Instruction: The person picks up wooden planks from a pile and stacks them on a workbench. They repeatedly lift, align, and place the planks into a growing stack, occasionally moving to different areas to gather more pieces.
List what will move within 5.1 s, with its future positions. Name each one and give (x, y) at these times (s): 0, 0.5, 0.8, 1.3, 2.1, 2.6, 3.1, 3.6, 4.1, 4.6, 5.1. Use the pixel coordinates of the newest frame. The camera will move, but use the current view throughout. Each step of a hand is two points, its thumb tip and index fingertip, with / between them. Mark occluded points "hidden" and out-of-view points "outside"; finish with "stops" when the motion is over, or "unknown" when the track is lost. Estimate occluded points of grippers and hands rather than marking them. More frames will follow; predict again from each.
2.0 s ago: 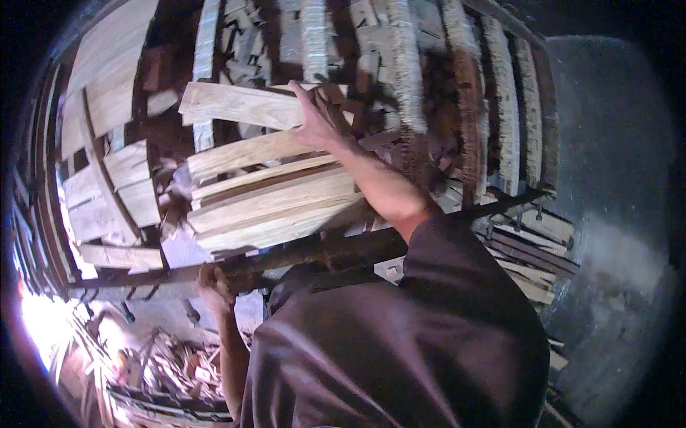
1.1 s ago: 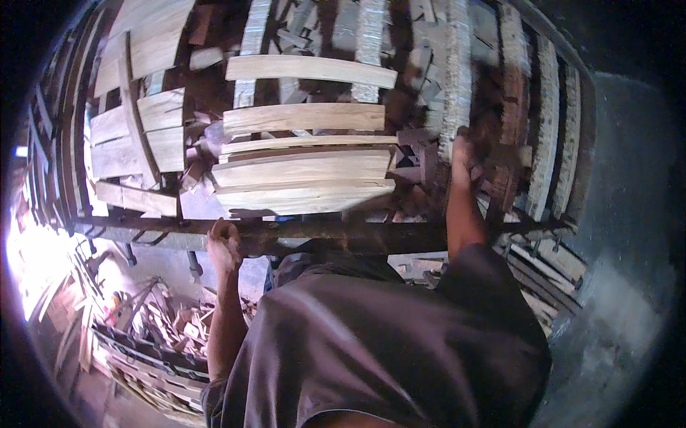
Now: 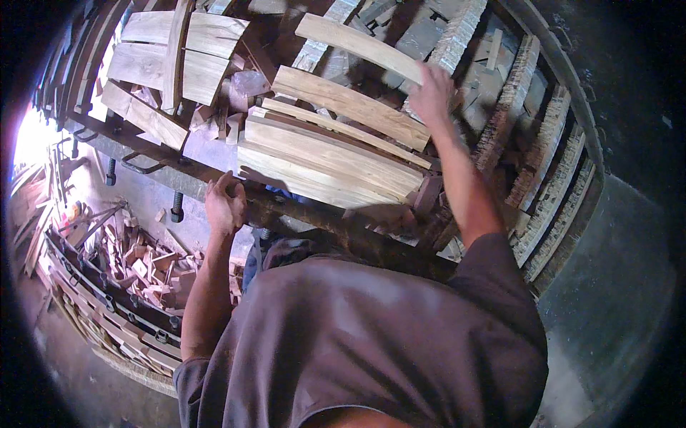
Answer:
tan wooden plank: (353, 105) (357, 90) (356, 90) (354, 90) (359, 87) (446, 89) (494, 201) (502, 203) stops
thin pale wooden slat: (347, 129) (347, 129) (347, 129) (347, 129) (347, 129) (347, 129) (347, 129) (347, 129) (355, 120) (360, 88) (349, 80)
right hand: (411, 84)/(417, 62) (368, 121)/(372, 119) (436, 129)/(440, 126) (384, 113)/(386, 83) (385, 98)/(386, 92) (447, 111)/(444, 103) (485, 197)/(486, 196) (383, 140)/(383, 125) (379, 121)/(376, 123) (407, 80)/(409, 68) (377, 110)/(378, 95)

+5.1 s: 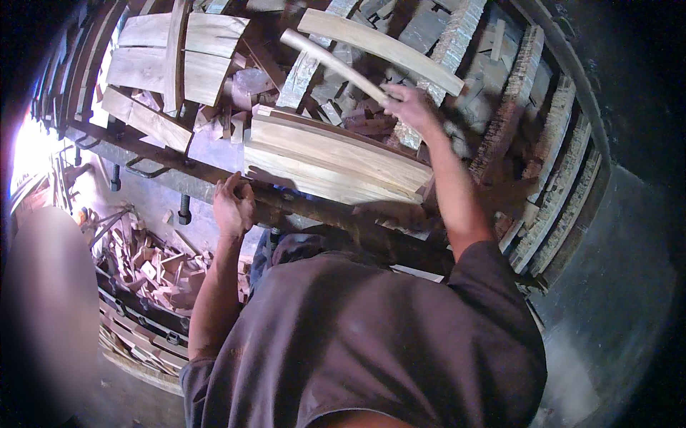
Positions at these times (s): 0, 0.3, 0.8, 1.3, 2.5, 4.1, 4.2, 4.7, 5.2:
thin pale wooden slat: (352, 75) (372, 89) (373, 91) (343, 90) (124, 226) (144, 239) (147, 238) (255, 178) (366, 79)
left hand: (245, 187)/(239, 175) (247, 186)/(241, 175) (247, 186)/(241, 174) (246, 184)/(239, 173) (123, 207)/(126, 172) (133, 209)/(135, 164) (135, 207)/(138, 161) (219, 147)/(222, 133) (281, 88)/(288, 88)
right hand: (381, 104)/(382, 89) (395, 90)/(382, 104) (395, 91)/(380, 105) (376, 91)/(354, 105) (240, 241)/(251, 225) (297, 212)/(302, 174) (301, 214)/(306, 173) (403, 167)/(398, 154) (438, 111)/(430, 117)

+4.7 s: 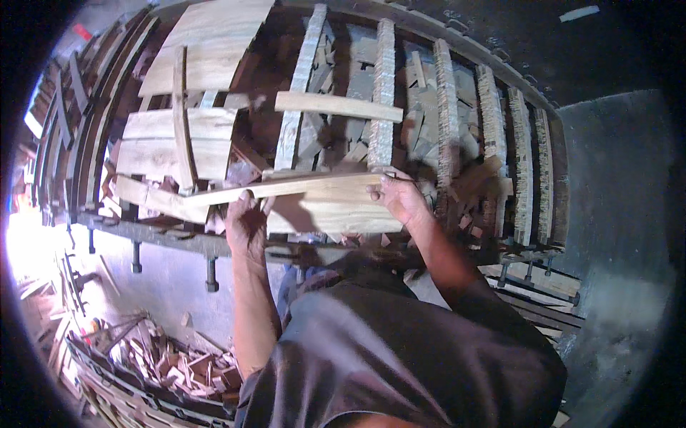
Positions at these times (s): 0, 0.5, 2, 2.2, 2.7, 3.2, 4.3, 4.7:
narrow pale wooden slat: (339, 106) (339, 106) (339, 106) (339, 106) (337, 100) (324, 83) (327, 104) (327, 104)
thin pale wooden slat: (284, 187) (333, 129) (335, 109) (335, 110) (336, 98) stops
very wide pale wooden board: (332, 196) (332, 196) (332, 196) (332, 196) (332, 196) (332, 196) (320, 189) (341, 135)
left hand: (242, 195)/(242, 188) (275, 154)/(279, 155) (274, 176)/(261, 169) (260, 181)/(248, 176) (260, 238)/(247, 224) (261, 240)/(250, 231) (266, 231)/(255, 225) (272, 223)/(260, 214)
right hand: (381, 176)/(374, 171) (392, 138)/(389, 146) (347, 126)/(350, 96) (351, 122)/(352, 95) (347, 130)/(346, 110) (349, 106)/(352, 92) (351, 189)/(350, 177) (371, 131)/(367, 126)

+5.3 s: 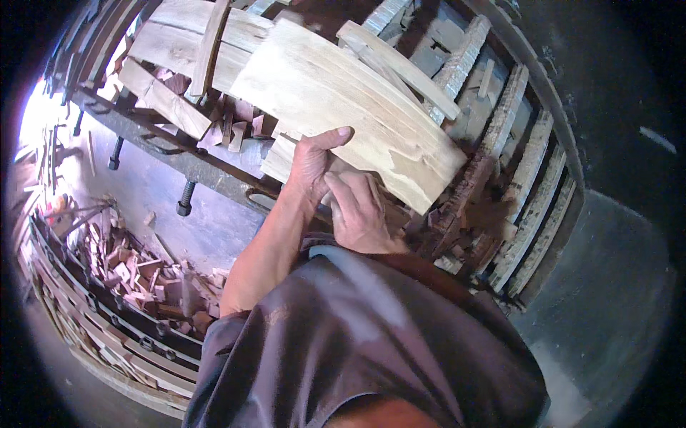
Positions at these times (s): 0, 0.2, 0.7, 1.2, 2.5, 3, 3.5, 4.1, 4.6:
narrow pale wooden slat: (390, 78) (390, 78) (390, 78) (390, 78) (431, 47) (442, 20) (450, 3) (448, 4) (443, 6)
thin pale wooden slat: (402, 67) (402, 67) (402, 67) (402, 67) (415, 51) (432, 22) (447, 1) (445, 6) (448, 11)
very wide pale wooden board: (348, 107) (345, 96) (363, 89) (434, 44) (427, 39) (445, 10) outside (457, 1) (457, 1)
left hand: (348, 128)/(354, 113) (334, 123)/(334, 108) (353, 107)/(359, 103) (333, 81)/(310, 70) (331, 93)/(311, 70) (329, 95)/(311, 72) (333, 94)/(314, 72) (333, 97)/(315, 72) (335, 100)/(313, 77)
right hand: (339, 196)/(333, 173) (342, 215)/(336, 194) (395, 126)/(384, 117) (473, 79)/(465, 70) (409, 81)/(407, 60) (430, 49)/(428, 29) (447, 25)/(446, 7) outside outside

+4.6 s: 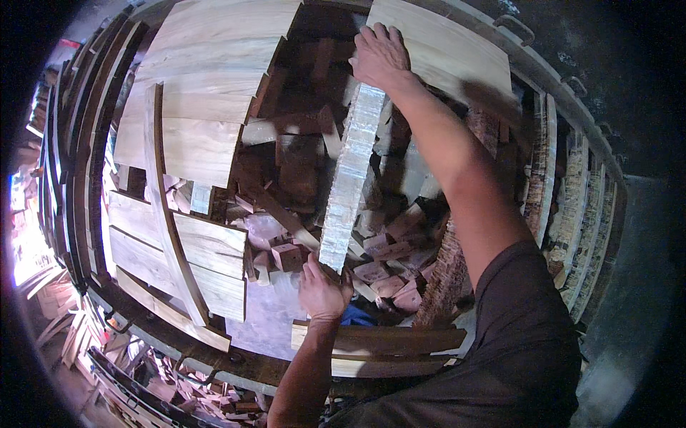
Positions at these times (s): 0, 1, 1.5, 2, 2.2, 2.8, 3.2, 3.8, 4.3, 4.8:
narrow pale wooden slat: (442, 95) (442, 80) (474, 90) (496, 213) stops
thin pale wooden slat: (445, 80) (441, 63) (453, 67) hidden hidden hidden hidden hidden hidden hidden
narrow knotted wooden plank: (381, 339) (381, 339) (381, 339) (381, 339) (381, 339) (374, 341) (384, 352) (385, 385) (395, 365) (358, 299)
left hand: (344, 273)/(310, 254) (343, 272)/(310, 254) (336, 268)/(307, 250) (333, 263)/(302, 235) (282, 301)/(265, 276) (308, 381)/(293, 370) stops
right hand: (353, 58)/(360, 37) (415, 89)/(429, 60) (429, 101)/(441, 63) (445, 307)/(454, 285) (447, 332)/(454, 313) (402, 328)/(396, 304) (407, 336)/(399, 307) (413, 348)/(384, 328) (417, 315)/(390, 310) (418, 279)/(414, 255)

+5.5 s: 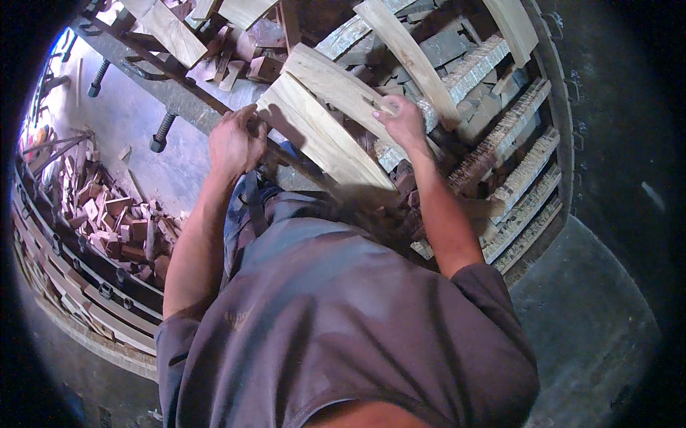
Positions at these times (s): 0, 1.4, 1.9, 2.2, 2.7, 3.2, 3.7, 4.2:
narrow knotted wooden plank: (413, 60) (413, 60) (413, 60) (413, 60) (413, 60) (413, 60) (444, 43) (491, 14)
medium knotted wooden plank: (354, 98) (305, 77) (305, 77) (305, 77) (305, 77) hidden hidden hidden
wide pale wooden plank: (327, 142) (353, 146) (359, 116) (365, 95) (349, 96) (358, 104) stops
left hand: (261, 125)/(253, 106) (267, 120)/(258, 102) (266, 121)/(255, 102) (265, 121)/(254, 103) (264, 121)/(254, 104) (301, 119)/(292, 90) (345, 85)/(337, 62) (338, 92)/(330, 67)
right hand: (373, 114)/(382, 102) (396, 155)/(339, 132) (411, 133)/(334, 103) (400, 124)/(350, 79) (356, 125)/(374, 77) (388, 91)/(400, 69) (431, 73)/(441, 41) (477, 28)/(475, 11)

